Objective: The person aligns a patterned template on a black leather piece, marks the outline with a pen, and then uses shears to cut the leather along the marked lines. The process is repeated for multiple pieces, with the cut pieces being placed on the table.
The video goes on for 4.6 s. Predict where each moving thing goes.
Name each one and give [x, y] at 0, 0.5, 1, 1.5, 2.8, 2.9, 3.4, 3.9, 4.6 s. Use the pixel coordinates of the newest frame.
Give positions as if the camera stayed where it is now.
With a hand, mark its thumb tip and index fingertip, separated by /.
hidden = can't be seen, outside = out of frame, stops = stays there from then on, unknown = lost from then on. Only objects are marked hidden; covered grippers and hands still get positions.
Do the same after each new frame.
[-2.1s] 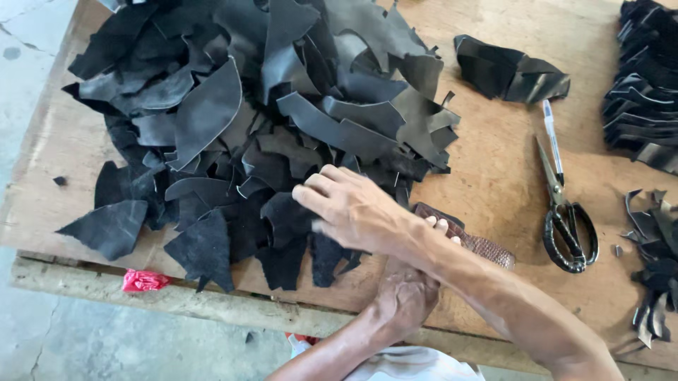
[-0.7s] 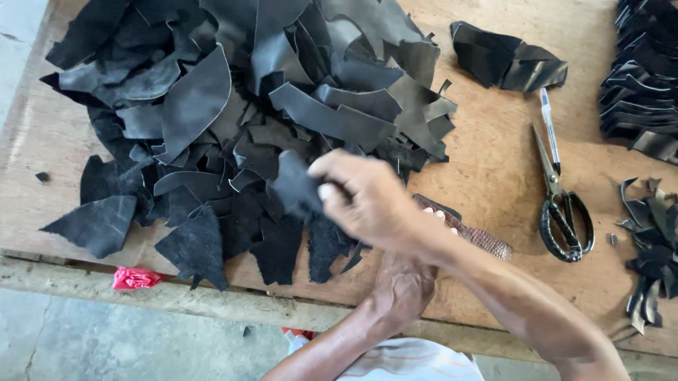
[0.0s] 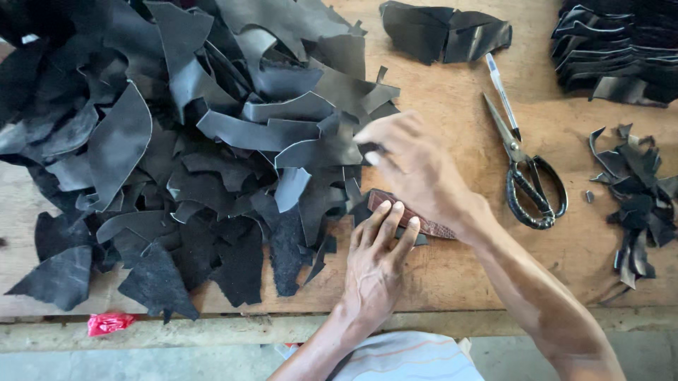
brown patterned template: [413, 219] [427, 213] [444, 212] [448, 218] [456, 207] [457, 207] [463, 207] [452, 208] [452, 204]
small pointed black leather scrap: [323, 151] [403, 123] [521, 193] [487, 245] [482, 226] [482, 226] [478, 225] [472, 226] [469, 222]
left hand: [394, 255]/[413, 220] [399, 250]/[418, 214] [412, 244]/[432, 211] [412, 252]/[441, 217] [424, 239]/[448, 206] [425, 237]/[449, 205] [436, 234]/[453, 206] [422, 246]/[444, 209] [445, 234]/[443, 206]
right hand: [372, 157]/[364, 143] [418, 129]/[430, 110] [538, 212]/[540, 194] [499, 264]/[533, 230] [478, 265]/[473, 238] [476, 265]/[471, 236] [473, 269]/[469, 236] [468, 268]/[468, 237] [476, 263]/[485, 239]

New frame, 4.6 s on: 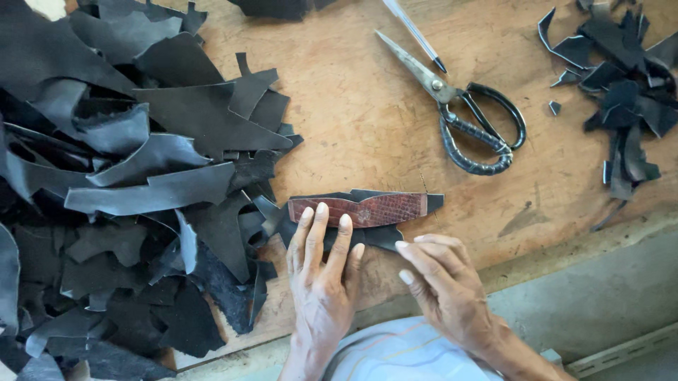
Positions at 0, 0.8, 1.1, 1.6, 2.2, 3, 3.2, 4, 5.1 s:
brown patterned template: [358, 211] [356, 202] [354, 204] [321, 223] [259, 248] [258, 274] [262, 277] [268, 274] [318, 249]
small pointed black leather scrap: [383, 226] [381, 212] [376, 222] [361, 235] hidden hidden hidden hidden [284, 145]
large black leather scrap with long tail: hidden hidden hidden hidden hidden outside [120, 184] [69, 228] [98, 217]
long curved black leather strip: [150, 194] [150, 194] [150, 194] [150, 194] [150, 194] [162, 239] [211, 201] [226, 203] [226, 203]
left hand: [360, 249]/[345, 218] [343, 259]/[365, 206] [363, 251]/[348, 209] [318, 273]/[312, 231] [289, 298]/[281, 264] [270, 318]/[259, 278] [271, 318]/[260, 283] [273, 315]/[266, 282] [301, 290]/[301, 258]
right hand: [404, 271]/[403, 245] [434, 200]/[439, 172] [423, 225]/[431, 196] [381, 263]/[376, 250] [121, 333]/[57, 305] outside [60, 191]/[74, 181] [55, 273]/outside [457, 240]/[464, 213]

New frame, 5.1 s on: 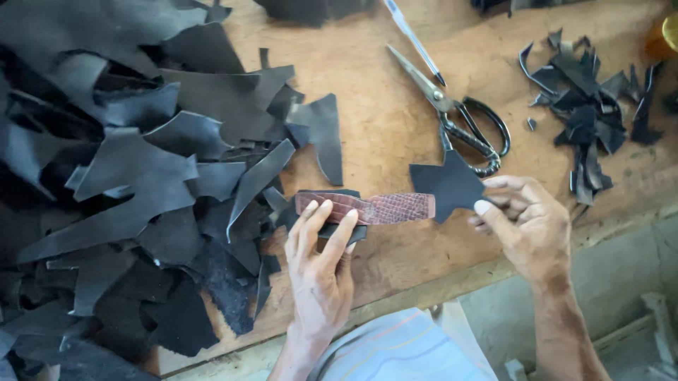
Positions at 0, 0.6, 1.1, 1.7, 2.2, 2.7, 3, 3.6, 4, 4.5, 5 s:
brown patterned template: [366, 210] [369, 205] [370, 198] [376, 198] [373, 198] [371, 197] [369, 197] [356, 202] [330, 217] [317, 242] [327, 227]
jagged star-like black leather scrap: [449, 185] [406, 211] [398, 209] [404, 204] [391, 209] [392, 200] [390, 199] [462, 191] [391, 107] [214, 97] [214, 97]
forked black leather scrap: hidden hidden hidden hidden hidden hidden hidden hidden hidden [153, 248] [194, 181]
left hand: [345, 251]/[353, 215] [351, 249]/[362, 212] [344, 254]/[366, 205] [347, 247]/[367, 204] [344, 250]/[367, 206] [342, 250]/[366, 206] [339, 250]/[364, 204] [331, 254]/[344, 211] [318, 264]/[323, 229] [312, 274]/[319, 242] [316, 271]/[321, 237]
right hand: [483, 207]/[488, 183] [434, 235]/[443, 200] [432, 225]/[445, 189] [451, 211]/[459, 174] [441, 200]/[446, 162] [440, 194]/[445, 155] [438, 193]/[443, 154] [496, 209]/[502, 184] [399, 182]/[402, 152] [168, 238]/[142, 235] [204, 132]/[191, 117]

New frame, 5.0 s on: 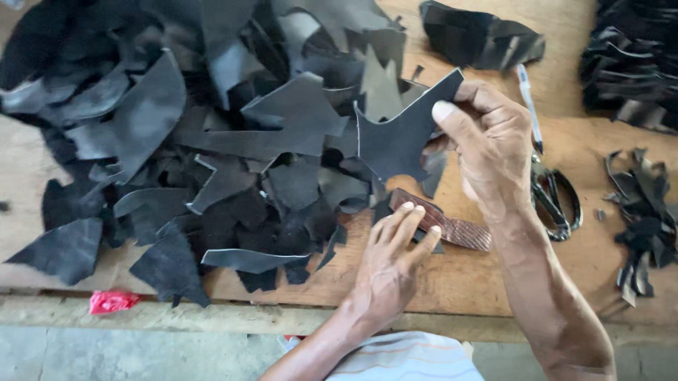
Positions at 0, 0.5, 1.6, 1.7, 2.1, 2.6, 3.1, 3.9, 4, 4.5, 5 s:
brown patterned template: [442, 224] [464, 222] [477, 222] [475, 221] [473, 217] [476, 214] [476, 210] [476, 211] [472, 211] [447, 209] [430, 215]
forked black leather scrap: [397, 135] [524, 223] [468, 224] [468, 224] [468, 222] [468, 219] [470, 216] [469, 218] [493, 209] [499, 172] [311, 150]
left hand: [412, 259]/[436, 230] [428, 257]/[453, 226] [431, 257]/[472, 226] [430, 259]/[470, 226] [430, 253]/[471, 221] [438, 251]/[474, 216] [447, 246]/[481, 210] [441, 247]/[475, 208] [435, 247]/[469, 209] [429, 251]/[443, 212] [414, 259]/[424, 226]
right hand: [438, 102]/[431, 88] [574, 219]/[575, 204] [531, 243]/[534, 220] [531, 244]/[534, 221] [534, 244]/[540, 221] [534, 243]/[541, 219] [538, 238]/[550, 214] [534, 240]/[544, 226] [545, 235]/[559, 223] [569, 183]/[581, 176] [273, 284]/[220, 260]

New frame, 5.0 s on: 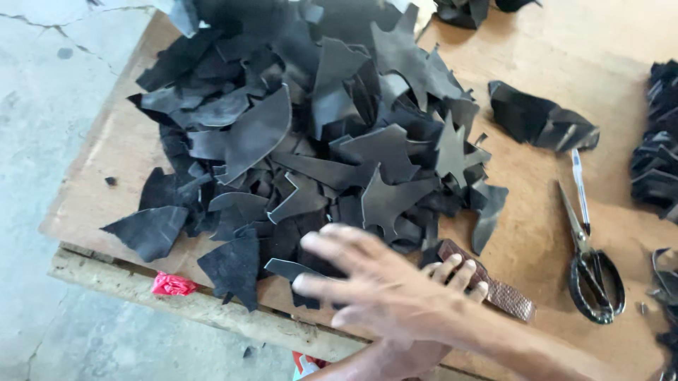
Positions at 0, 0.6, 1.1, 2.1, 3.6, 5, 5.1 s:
brown patterned template: [486, 284] [470, 286] [456, 289] [456, 285] [472, 300] [480, 302] [479, 302]
leaf-shaped black leather piece: [257, 132] [257, 132] [298, 60] [266, 103] stops
rectangular black leather strip: hidden hidden hidden [363, 129] [389, 204] stops
tapered black leather scrap: hidden hidden hidden hidden [436, 189] [449, 227] [448, 225]
left hand: [464, 324]/[479, 294] [454, 316]/[468, 290] [444, 312]/[458, 286] [443, 309]/[460, 289] [452, 334]/[466, 307] [457, 331]/[475, 304] [457, 333]/[475, 305]
right hand: [342, 320]/[305, 287] [276, 240]/[259, 220] [257, 173]/[275, 79] [356, 138]/[369, 133] [463, 244]/[467, 183] [458, 236]/[453, 203] [459, 229]/[454, 202]

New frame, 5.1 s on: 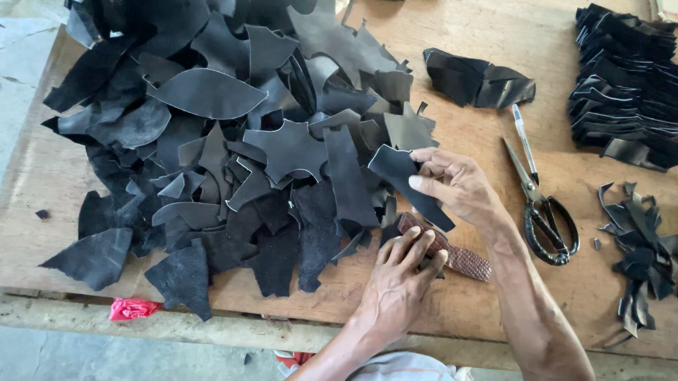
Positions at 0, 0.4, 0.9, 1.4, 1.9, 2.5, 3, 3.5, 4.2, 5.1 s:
brown patterned template: [445, 250] [443, 251] [429, 255] [424, 262] [422, 265] [420, 267] [449, 259] [466, 256] stops
rectangular black leather strip: [347, 177] [347, 177] [347, 177] [344, 139] hidden hidden hidden hidden hidden hidden
tapered black leather scrap: [406, 183] [410, 176] [369, 202] [315, 200] hidden hidden hidden hidden hidden hidden
bell-shaped black leather scrap: hidden hidden hidden hidden [212, 236] [275, 190] [489, 226] [539, 265] [500, 254] [493, 251]
left hand: [430, 282]/[441, 254] [425, 281]/[441, 254] [411, 286]/[426, 255] [406, 287]/[420, 256] [412, 290]/[425, 271] [408, 290]/[422, 262] [432, 294]/[446, 264] [437, 283]/[461, 253] [443, 283]/[463, 255] [440, 285]/[457, 245]
right hand: [415, 185]/[408, 161] [414, 166]/[413, 153] [370, 187]/[367, 172] [314, 204]/[306, 179] [222, 249]/[195, 223] [303, 208]/[293, 179] [511, 241]/[511, 221] [560, 278]/[566, 258] [504, 296]/[521, 258] [502, 287]/[528, 249]

